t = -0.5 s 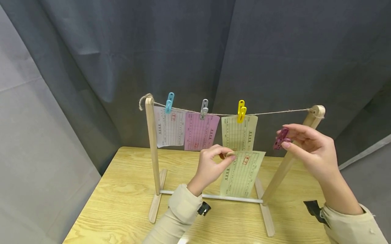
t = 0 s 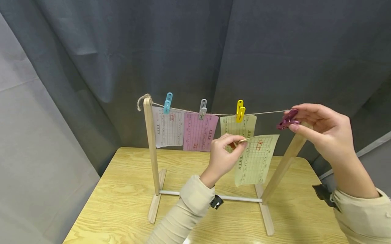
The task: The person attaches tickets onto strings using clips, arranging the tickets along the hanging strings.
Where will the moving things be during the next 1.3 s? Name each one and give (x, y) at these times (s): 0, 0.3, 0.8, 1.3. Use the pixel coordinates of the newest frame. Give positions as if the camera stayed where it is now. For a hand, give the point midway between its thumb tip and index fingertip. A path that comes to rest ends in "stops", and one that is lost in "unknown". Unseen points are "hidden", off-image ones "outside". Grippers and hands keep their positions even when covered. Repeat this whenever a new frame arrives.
pale green paper ticket: (256, 160) (263, 156) (274, 149) (272, 137)
purple plastic clip: (288, 120) (292, 109) (295, 99) (290, 102)
left hand: (250, 141) (257, 135) (267, 129) (267, 124)
right hand: (294, 118) (299, 109) (302, 96) (298, 95)

